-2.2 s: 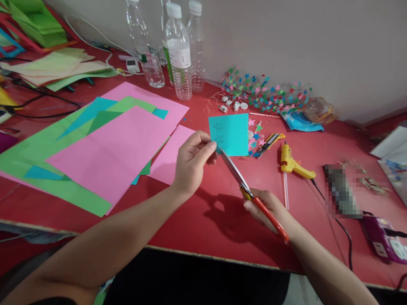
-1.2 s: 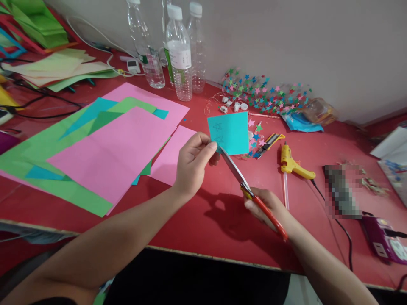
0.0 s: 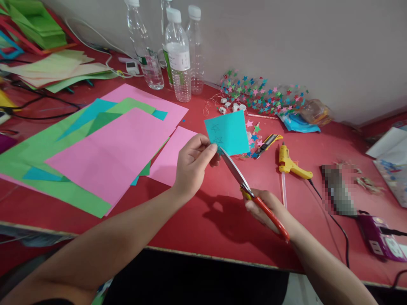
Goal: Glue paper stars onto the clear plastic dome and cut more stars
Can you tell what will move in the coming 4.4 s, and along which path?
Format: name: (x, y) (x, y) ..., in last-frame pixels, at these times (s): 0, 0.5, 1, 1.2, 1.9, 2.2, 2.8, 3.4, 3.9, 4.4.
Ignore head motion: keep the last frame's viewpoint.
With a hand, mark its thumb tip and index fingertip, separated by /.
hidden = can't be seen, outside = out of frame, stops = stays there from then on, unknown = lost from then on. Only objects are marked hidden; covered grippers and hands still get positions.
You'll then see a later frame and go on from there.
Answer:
teal paper square: (228, 133) (221, 127) (221, 128) (222, 128) (222, 129) (222, 129) (233, 131) (242, 144) stops
left hand: (216, 145)/(212, 153) (221, 148)/(222, 153) (221, 148)/(221, 153) (219, 148)/(220, 152) (223, 149)/(224, 152) (223, 149)/(224, 153) (220, 146)/(220, 151) stops

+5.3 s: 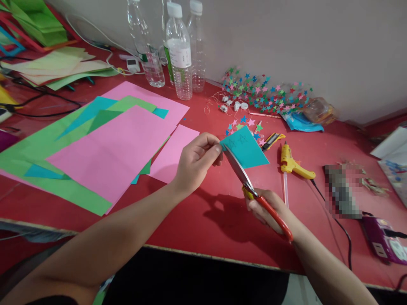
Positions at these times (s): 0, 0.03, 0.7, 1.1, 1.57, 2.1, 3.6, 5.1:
teal paper square: (245, 147) (245, 147) (244, 152) (243, 152) (241, 151) (232, 149) (239, 138) (244, 141)

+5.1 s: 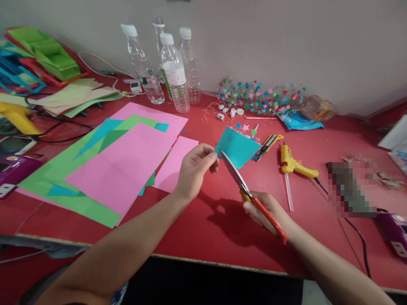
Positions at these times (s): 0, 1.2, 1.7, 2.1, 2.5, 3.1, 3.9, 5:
teal paper square: (237, 147) (229, 162) (231, 164) (231, 164) (233, 163) (224, 165) stops

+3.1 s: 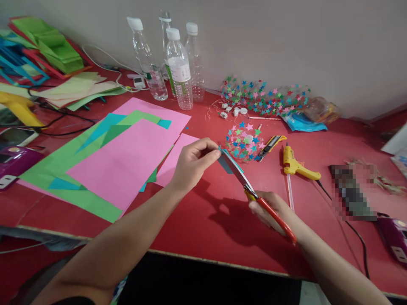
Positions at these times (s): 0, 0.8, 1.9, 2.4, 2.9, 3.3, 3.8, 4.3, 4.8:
teal paper square: (228, 164) (225, 163) (225, 165) (225, 165) (236, 162) (240, 163) (239, 162) (235, 160) (238, 186)
red and yellow scissors: (252, 191) (251, 192) (252, 192) (252, 193) (251, 191) (250, 192) (249, 193) (249, 190) (263, 179)
left hand: (220, 151)/(218, 158) (218, 149)/(217, 156) (218, 150)/(216, 158) (218, 150)/(216, 158) (219, 152)/(220, 158) (222, 155)/(221, 159) (221, 155)/(220, 161) (219, 152)/(218, 158) (236, 174)/(232, 178)
right hand: (245, 203)/(259, 213) (244, 204)/(257, 212) (244, 206)/(260, 213) (243, 205)/(259, 212) (248, 204)/(256, 212) (249, 205)/(254, 215) (243, 202)/(252, 216) (242, 200)/(252, 213) (249, 191)/(260, 196)

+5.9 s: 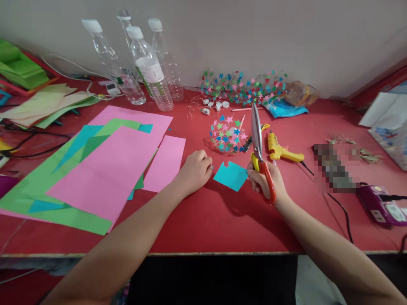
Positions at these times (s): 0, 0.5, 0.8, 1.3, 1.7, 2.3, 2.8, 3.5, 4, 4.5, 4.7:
teal paper square: (231, 175) (228, 182) (229, 180) (178, 134) (228, 171) (243, 192) (245, 194) (244, 192) (240, 185) (205, 148) (202, 144)
red and yellow scissors: (260, 158) (251, 166) (254, 166) (229, 181) (227, 181) (227, 181) (227, 181) (227, 181) (227, 181) (220, 186) (224, 185)
left hand: (211, 165)/(209, 170) (208, 162)/(209, 166) (227, 175)/(226, 176) (177, 136)/(174, 139) (222, 170)/(221, 174) (233, 193)/(236, 200) (234, 193)/(239, 198) (232, 191)/(237, 195) (229, 183)/(231, 188) (204, 148)/(202, 153) (199, 144)/(196, 149)
right hand: (248, 174)/(251, 175) (243, 179)/(247, 180) (244, 178)/(246, 178) (241, 186)/(239, 181) (247, 179)/(241, 173) (352, 172)/(347, 168) (364, 179)/(360, 171) (363, 192)/(356, 187) (372, 186)/(366, 181) (240, 186)/(231, 182) (245, 186)/(235, 181)

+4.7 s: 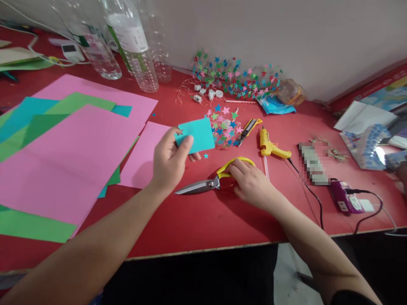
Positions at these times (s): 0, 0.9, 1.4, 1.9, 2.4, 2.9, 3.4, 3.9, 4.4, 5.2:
teal paper square: (196, 136) (222, 166) (225, 163) (223, 164) (224, 161) (195, 139) (184, 138) (189, 141) stops
red and yellow scissors: (218, 181) (253, 155) (267, 153) (260, 153) (263, 153) (242, 170) (239, 170) (234, 174) stops
left hand: (193, 134)/(189, 141) (222, 167)/(219, 167) (228, 172)/(225, 174) (228, 169)/(226, 180) (229, 174)/(225, 182) (202, 147)/(193, 156) (190, 143)/(180, 154) (194, 148)/(185, 160) (194, 149)/(183, 162) (192, 149)/(177, 157)
right hand: (237, 181)/(227, 176) (233, 169)/(240, 167) (236, 168)/(242, 166) (234, 170)/(239, 171) (233, 172)/(237, 171) (230, 182)/(240, 182) (230, 182)/(246, 186) (224, 189)/(242, 189) (224, 189)/(241, 193) (226, 186)/(245, 190)

